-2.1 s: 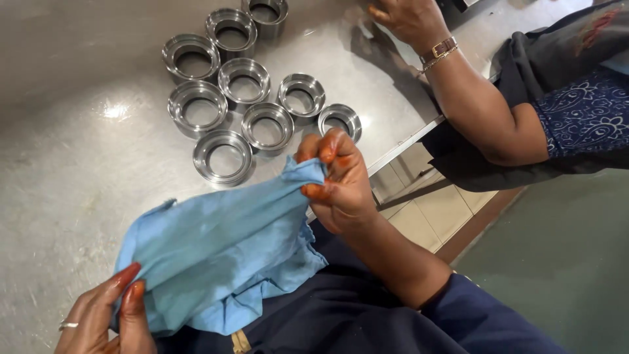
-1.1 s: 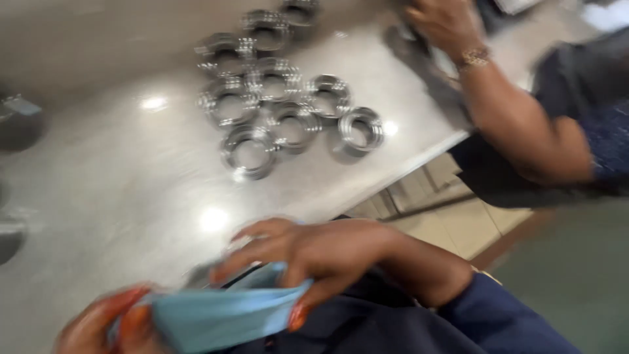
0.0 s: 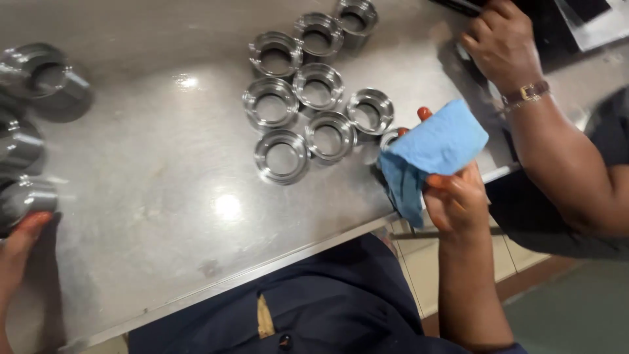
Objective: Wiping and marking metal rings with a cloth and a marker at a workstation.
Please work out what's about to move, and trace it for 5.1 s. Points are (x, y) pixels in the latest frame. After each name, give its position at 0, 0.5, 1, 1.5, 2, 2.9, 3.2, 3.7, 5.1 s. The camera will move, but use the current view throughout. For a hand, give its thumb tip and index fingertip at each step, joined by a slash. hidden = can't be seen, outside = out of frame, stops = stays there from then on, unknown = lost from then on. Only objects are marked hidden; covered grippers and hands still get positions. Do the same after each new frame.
blue cloth: (430, 155) (232, 293) (229, 250) (242, 301) (257, 255) (174, 283) (174, 283) (174, 283) (270, 229)
steel ring: (27, 202) (75, 234) (207, 320) outside outside (129, 345) (126, 353) (170, 333) (223, 306)
left hand: (50, 223)/(28, 219) (268, 259)/(221, 199) (281, 315)/(261, 263) (137, 308)/(216, 226) (109, 298)/(186, 238) (156, 293)/(223, 228) (155, 310)/(219, 223) (165, 235)/(235, 251) (199, 270)/(227, 234)
right hand: (433, 182)/(442, 115) (277, 243)/(291, 174) (249, 265)/(239, 258) (287, 259)/(267, 238) (269, 239)/(272, 201) (248, 321)/(218, 224) (235, 309)/(225, 223) (245, 308)/(223, 233) (258, 202)/(256, 175)

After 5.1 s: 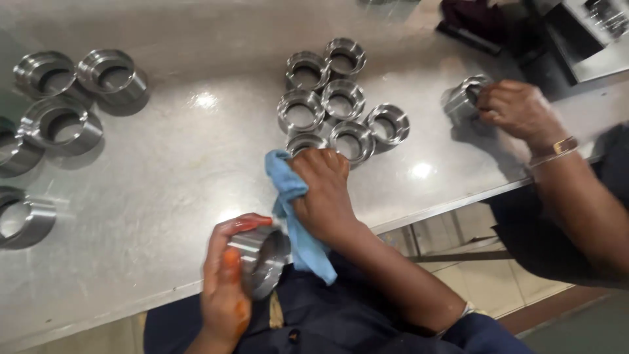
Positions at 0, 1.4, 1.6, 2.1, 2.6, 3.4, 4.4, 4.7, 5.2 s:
blue cloth: (295, 211) (275, 206) stops
black permanent marker: hidden (317, 192) (321, 208) (351, 233) (481, 187) (379, 137) (368, 133) (371, 214) (348, 250)
black marker cap: hidden (269, 202) (276, 219) hidden hidden hidden hidden hidden (288, 195)
steel ring: (259, 261) (280, 235) (287, 254) hidden hidden (286, 195) (281, 191) (294, 187) (298, 184)
left hand: (231, 246)/(254, 222) (309, 251)/(283, 260) (315, 270)/(286, 280) (334, 301)/(331, 299) (272, 304)/(288, 301) (260, 154)/(269, 184) (250, 152)/(262, 182) (252, 165)/(283, 171) (253, 176)/(290, 172)
right hand: (281, 195)/(281, 171) (339, 196)/(336, 175) (330, 227)/(334, 206) (351, 215)/(353, 251) (624, 147)/(552, 194) (336, 148)/(338, 130) (324, 165)/(320, 157) (327, 197)/(329, 187) (298, 225)/(308, 214)

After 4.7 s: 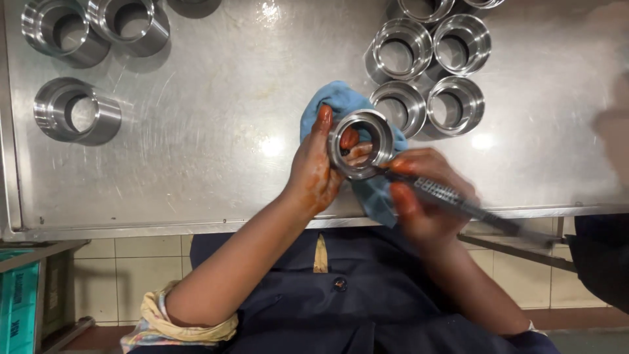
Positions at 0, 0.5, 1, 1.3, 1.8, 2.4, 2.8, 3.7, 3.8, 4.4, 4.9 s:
blue cloth: (354, 133) (354, 133) (354, 133) (354, 133) (321, 113) (302, 243) (433, 101) (429, 89) stops
black permanent marker: (457, 204) (418, 239) (413, 249) (466, 252) (354, 168) (378, 258) (569, 127) (495, 198) (497, 197) (550, 203) (412, 245)
black marker cap: hidden (353, 153) hidden hidden hidden hidden hidden (328, 191) (328, 192) hidden hidden
steel ring: (361, 145) (367, 143) (368, 142) (360, 146) (328, 176) (343, 187) (352, 195) (353, 203) (355, 204) (358, 197) (377, 168)
left hand: (320, 110)/(352, 123) (320, 124)/(361, 127) (326, 126)/(366, 131) (321, 131)/(359, 133) (345, 214)/(327, 172) (364, 212)/(371, 200) (378, 258)/(358, 188) (365, 248)/(354, 213) (366, 249)/(354, 216) (313, 174)/(359, 171) (322, 118)/(365, 165)
right hand: (407, 170)/(411, 158) (364, 195)/(379, 185) (363, 198)/(380, 191) (405, 194)/(417, 188) (356, 156)/(343, 130) (357, 229)/(360, 238) (486, 100)/(501, 72) (383, 226)/(381, 201) (384, 224)/(385, 201) (496, 176)/(510, 147) (388, 223)/(401, 223)

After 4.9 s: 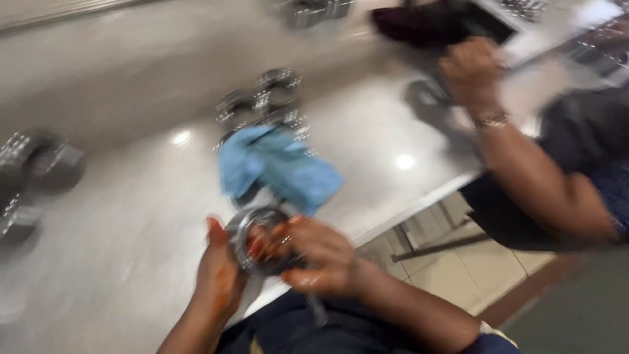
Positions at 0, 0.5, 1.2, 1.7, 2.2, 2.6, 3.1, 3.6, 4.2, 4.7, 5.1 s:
blue cloth: (275, 167) (275, 167) (275, 167) (275, 167) (275, 167) (275, 167) (275, 167) (275, 167) (275, 167) (271, 189) (195, 251)
black permanent marker: (307, 290) (400, 197) (534, 111) (537, 109) (616, 65) (378, 190) (319, 270) (307, 305) (285, 318) (137, 309) (100, 313)
black marker cap: hidden hidden hidden (231, 252) (220, 252) (240, 257) (240, 296) (226, 321) (205, 347) (86, 329) (69, 324)
steel ring: (261, 240) (342, 167) (560, 79) (552, 77) hidden hidden hidden hidden hidden hidden hidden
left hand: (206, 220)/(259, 240) (246, 232)/(259, 236) (231, 258)/(235, 242) (237, 259)/(239, 246) (231, 259)/(227, 242) (255, 265)/(241, 240) (256, 303)/(246, 279) (246, 328)/(235, 299) (212, 345)/(198, 326) (106, 332)/(82, 311) (160, 252)/(158, 226)
right hand: (284, 281)/(288, 276) (354, 191)/(369, 163) (549, 93)/(556, 86) (550, 89)/(558, 84) (605, 47)/(619, 37) (353, 206)/(340, 184) (304, 267)/(301, 276) (318, 285)/(305, 281) (260, 302)/(256, 316) (261, 148)/(248, 140) (175, 216)/(168, 209)

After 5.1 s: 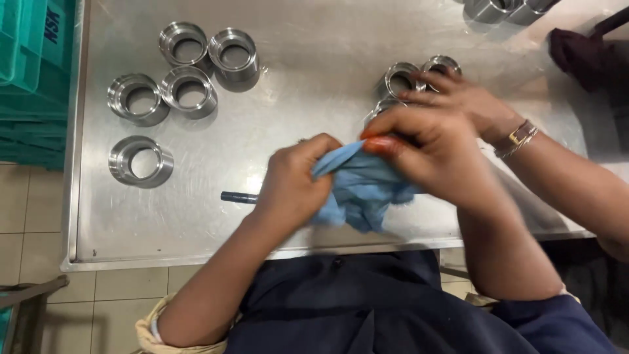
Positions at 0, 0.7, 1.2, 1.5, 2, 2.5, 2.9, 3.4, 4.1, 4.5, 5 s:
blue cloth: (362, 185) (353, 174) (388, 154) (361, 157) (393, 177) (401, 168) (396, 247) (484, 170) (422, 175) (381, 237) (401, 169)
steel ring: (234, 56) (234, 56) (311, 149) (355, 184) (345, 181) (378, 179) (412, 187) (379, 173) (433, 137) stops
steel ring: (189, 92) (189, 92) (189, 92) (189, 92) (189, 92) (189, 92) (189, 92) (189, 92) (233, 124) (379, 189) (360, 177)
left hand: (332, 172)/(340, 150) (277, 123)/(260, 106) (325, 180)/(320, 140) (366, 213)/(358, 193) (340, 190)/(344, 146) (351, 170)/(370, 141) (412, 247)/(413, 217) (333, 162)/(351, 176) (250, 141)/(234, 129) (373, 217)/(381, 178) (360, 199)/(364, 148)
right hand: (370, 148)/(365, 140) (404, 193)/(381, 191) (358, 171)/(364, 131) (334, 169)/(332, 158) (375, 178)/(373, 165) (356, 232)/(386, 155) (453, 158)/(393, 168) (492, 174)/(490, 138) (416, 177)/(412, 152) (357, 177)/(353, 171) (388, 173)/(388, 150)

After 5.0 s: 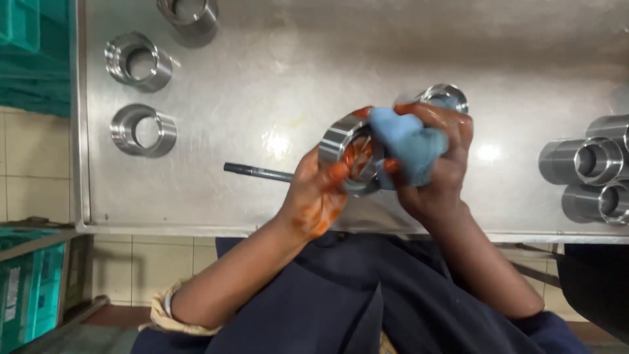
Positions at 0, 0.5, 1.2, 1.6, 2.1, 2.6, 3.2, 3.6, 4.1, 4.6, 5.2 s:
blue cloth: (408, 146) (378, 157) (537, 143) (566, 178) (389, 153) (410, 127) (413, 126) (396, 199) (483, 155) (412, 154) (404, 150)
steel ring: (352, 155) (387, 161) (399, 153) (400, 136) (400, 136) (400, 136) (400, 136) (400, 136) (400, 136) hidden hidden
steel ring: (188, 15) (188, 15) (188, 15) (194, 13) (257, 64) (379, 164) (375, 161) (414, 170) (374, 87) (409, 95) (409, 95)
steel ring: (139, 62) (139, 62) (139, 62) (139, 62) (139, 62) (139, 62) (139, 62) (139, 62) (139, 62) (210, 97) (376, 189)
left hand: (349, 181)/(364, 120) (423, 222)/(414, 151) (391, 176)/(394, 168) (222, 34)/outside (387, 188)/(360, 124) (379, 211)/(386, 176) (380, 211)/(382, 160) (394, 232)/(413, 201) (359, 109)/(355, 110) (244, 118)/(218, 103) (380, 226)/(392, 171)
right hand: (389, 150)/(391, 123) (424, 176)/(380, 123) (534, 160)/(546, 112) outside/(604, 160) (350, 222)/(350, 200) (385, 159)/(394, 145) (360, 199)/(390, 134) (485, 145)/(402, 135) (467, 177)/(477, 142) (399, 167)/(404, 144) (353, 177)/(357, 150)

